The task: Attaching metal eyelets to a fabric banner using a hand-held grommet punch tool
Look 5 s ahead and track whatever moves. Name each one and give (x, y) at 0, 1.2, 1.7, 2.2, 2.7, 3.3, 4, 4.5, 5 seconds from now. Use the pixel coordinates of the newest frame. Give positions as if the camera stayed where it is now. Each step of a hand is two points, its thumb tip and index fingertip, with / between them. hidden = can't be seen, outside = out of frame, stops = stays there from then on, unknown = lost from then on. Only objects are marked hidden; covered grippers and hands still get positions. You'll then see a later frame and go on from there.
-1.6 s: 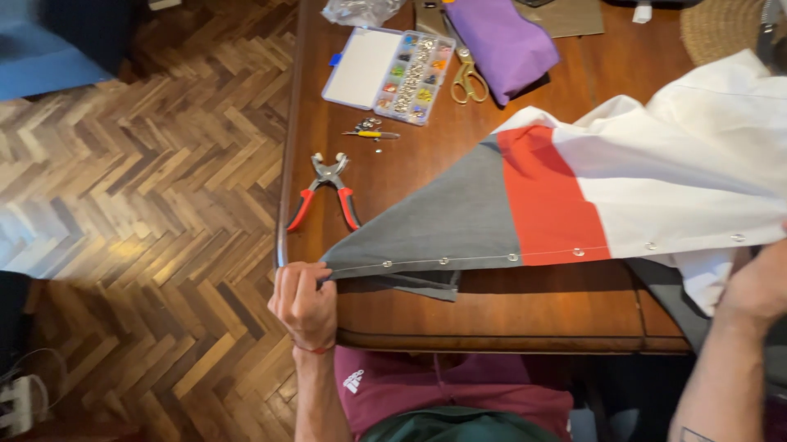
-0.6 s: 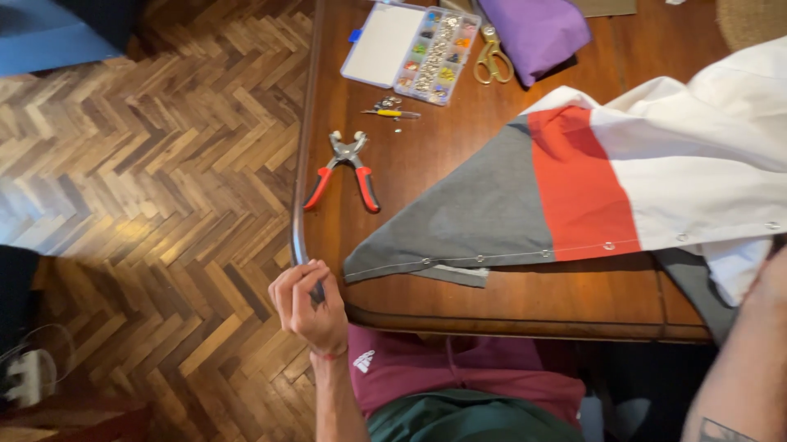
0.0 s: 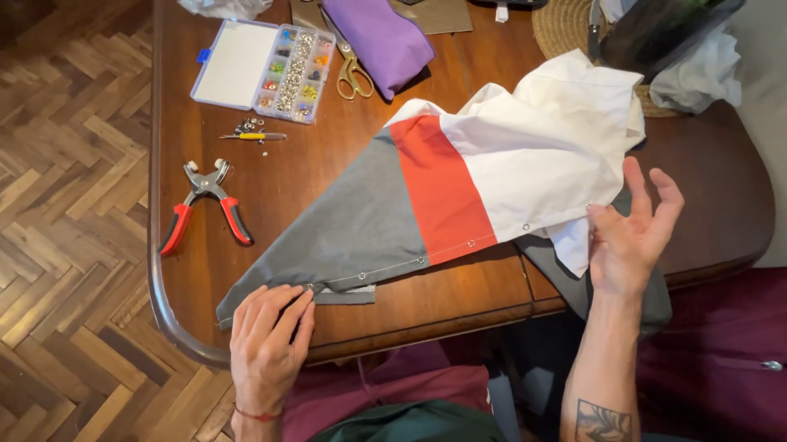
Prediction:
white, red and gray fabric banner: (498, 184) (498, 184) (498, 184) (484, 175) (471, 166) (476, 176) (482, 190) (500, 198) (495, 169)
left hand: (309, 299)/(310, 294) (306, 303)/(302, 303) (284, 311)/(274, 303) (234, 299)/(240, 302) (247, 358)/(252, 358) (331, 307)/(304, 271) (428, 318)/(428, 297) (495, 287)/(498, 229) (341, 171)/(333, 170)
right hand: (596, 205)/(652, 175) (403, 296)/(401, 265) (399, 292)/(371, 270) (579, 192)/(576, 182) (475, 48)/(473, 41) (510, 42)/(513, 32) (617, 248)/(627, 219) (727, 176)/(720, 164) (707, 86)/(714, 86)

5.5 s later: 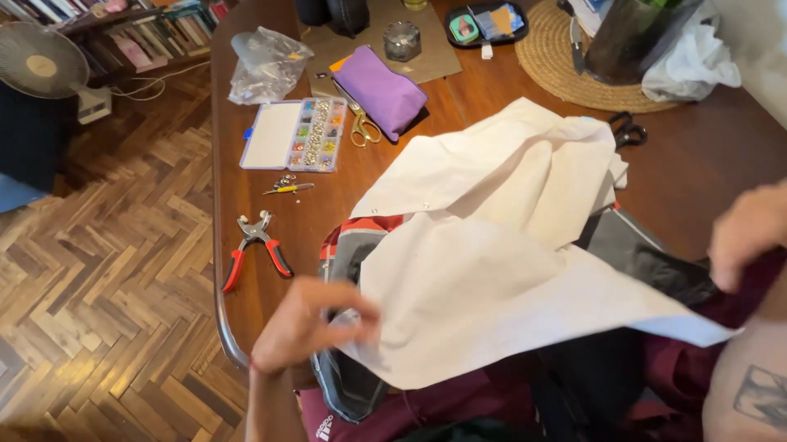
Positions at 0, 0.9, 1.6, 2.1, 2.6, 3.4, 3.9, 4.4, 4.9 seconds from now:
white, red and gray fabric banner: (498, 258) (483, 256) (469, 244) (469, 241) (598, 170) (526, 126) (533, 153) (497, 142) (495, 161)
left hand: (376, 335)/(378, 318) (505, 194)/(496, 170) (406, 118)/(406, 109) (431, 116)/(413, 67) (480, 15)/outside (381, 111)/(382, 105) (426, 241)/(422, 241) (358, 237)/(358, 245) (326, 260)/(348, 244)
right hand: (739, 270)/(717, 268) (522, 213)/(496, 177) (492, 338)/(511, 343) (567, 209)/(589, 189) (684, 316)/(728, 295) (547, 242)/(549, 231) (577, 283)/(563, 255) (603, 215)/(576, 189) (635, 281)/(644, 282)

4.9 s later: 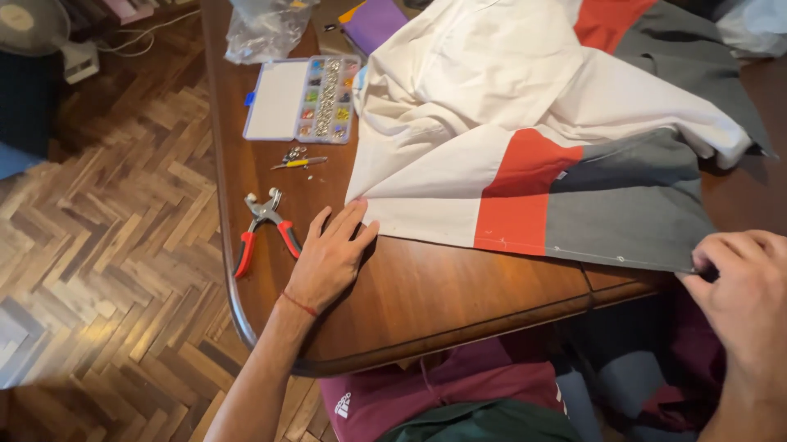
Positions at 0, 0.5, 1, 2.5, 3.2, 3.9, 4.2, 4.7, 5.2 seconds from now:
white, red and gray fabric banner: (535, 129) (532, 113) (537, 119) (536, 130) (531, 125) stops
left hand: (348, 244)/(372, 227) (381, 251)/(374, 230) (382, 255)/(387, 227) (377, 252)/(371, 227) (326, 246)/(330, 252) (326, 242)/(328, 255) (328, 243)/(328, 257) (349, 252)/(344, 265) (351, 251)/(348, 261)
right hand: (690, 267)/(704, 270) (737, 212)/(729, 193) (724, 266)/(722, 224) (751, 285)/(738, 258) (484, 290)/(485, 317) (471, 299)/(476, 316) (465, 298)/(472, 312) (427, 286)/(436, 294) (441, 311)/(452, 310)

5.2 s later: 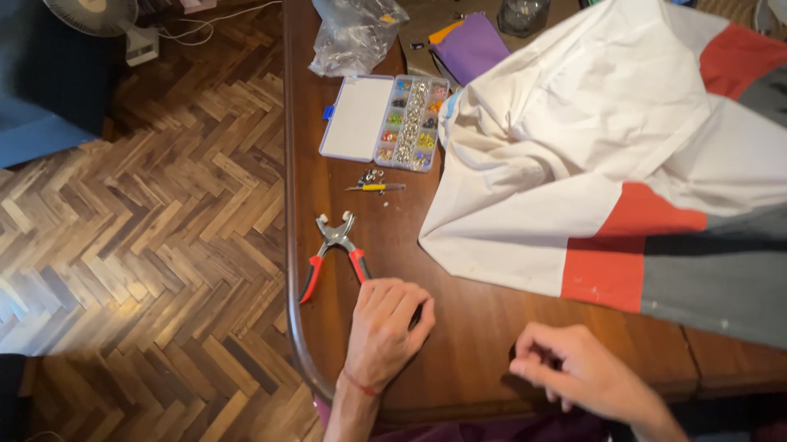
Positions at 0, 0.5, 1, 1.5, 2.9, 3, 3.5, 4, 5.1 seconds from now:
red-handled grommet pliers: (336, 246) (336, 246) (336, 246) (336, 246) (509, 354) (523, 365) (529, 353) (512, 365) (511, 362)
left hand: (428, 296)/(424, 307) (438, 297)/(432, 304) (440, 310)/(433, 316) (360, 282)/(354, 285) (507, 408)/(511, 369) (508, 425)/(513, 418) (485, 363)/(482, 347) (475, 350)/(470, 319) (401, 136)/(404, 139)
right hand: (512, 370)/(524, 370) (511, 373)/(530, 374) (508, 359)/(517, 360) (479, 346)/(490, 350) (499, 399)/(461, 333) (515, 406)/(472, 351) (514, 367)/(489, 350) (497, 400)/(471, 354) (486, 366)/(493, 379)

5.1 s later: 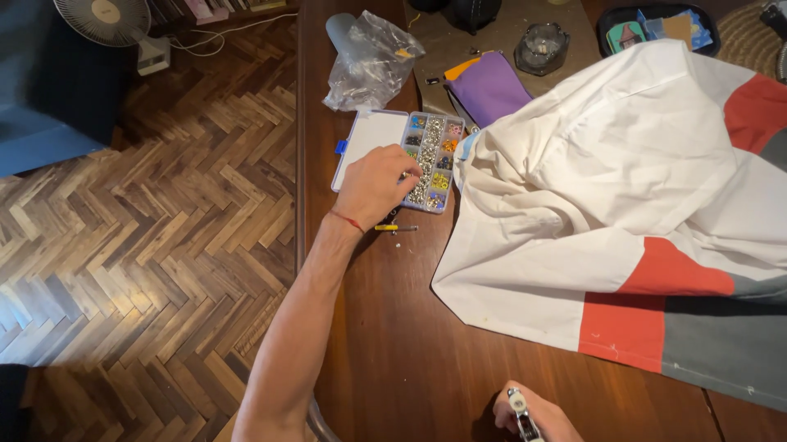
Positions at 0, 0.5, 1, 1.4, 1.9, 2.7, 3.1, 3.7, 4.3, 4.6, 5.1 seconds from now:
red-handled grommet pliers: (524, 420) (523, 409) (517, 407) (541, 401) outside outside outside outside outside outside outside
small metal eyelet: hidden hidden hidden (471, 262) outside outside outside hidden hidden hidden hidden
left hand: (414, 176)/(416, 178) (416, 166)/(419, 169) (414, 156)/(421, 148) (469, 258)/(467, 238) outside/(503, 434) outside outside outside outside/(462, 440) outside outside
right hand: (497, 420)/(504, 434) (507, 428)/(504, 432) (492, 425)/(503, 426) (530, 419)/(503, 401) outside/(488, 405) outside outside outside outside outside/(461, 439) outside

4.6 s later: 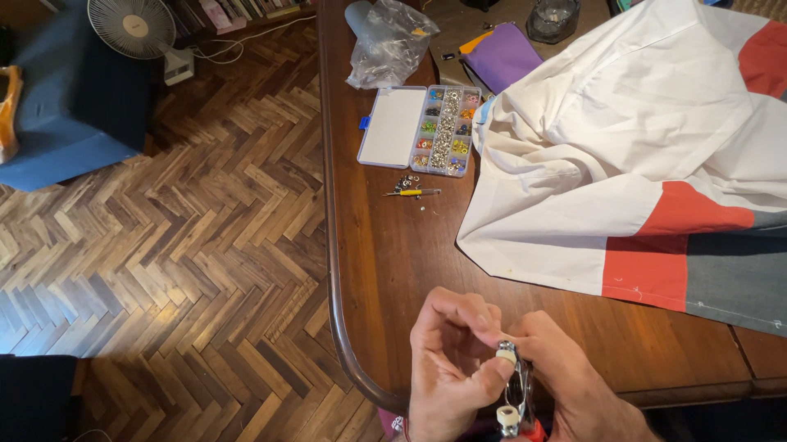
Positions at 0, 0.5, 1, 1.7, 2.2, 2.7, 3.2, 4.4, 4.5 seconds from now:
red-handled grommet pliers: (515, 400) (513, 398) (511, 388) (504, 369) (437, 344) (428, 330) (440, 339) (430, 330) (424, 327)
small metal eyelet: hidden hidden hidden (480, 333) (412, 306) (387, 309) (398, 318) stops
small metal eyelet: hidden hidden hidden hidden hidden hidden hidden (468, 109) (465, 131)
left hand: (512, 358)/(478, 334) (519, 367)/(507, 356) (508, 363)/(503, 364) (471, 338)/(511, 348) (408, 316)/(439, 322) (384, 311)/(419, 310) (396, 321)/(428, 317) (408, 328)/(423, 312) (406, 330)/(419, 313)
right hand: (506, 416)/(491, 352) (504, 389)/(485, 363) (496, 368)/(506, 375) (473, 353)/(450, 351) (495, 161)/(499, 164) (461, 103)/(462, 107) (460, 96)/(462, 99) (474, 106)/(475, 105) (470, 128)/(474, 136)

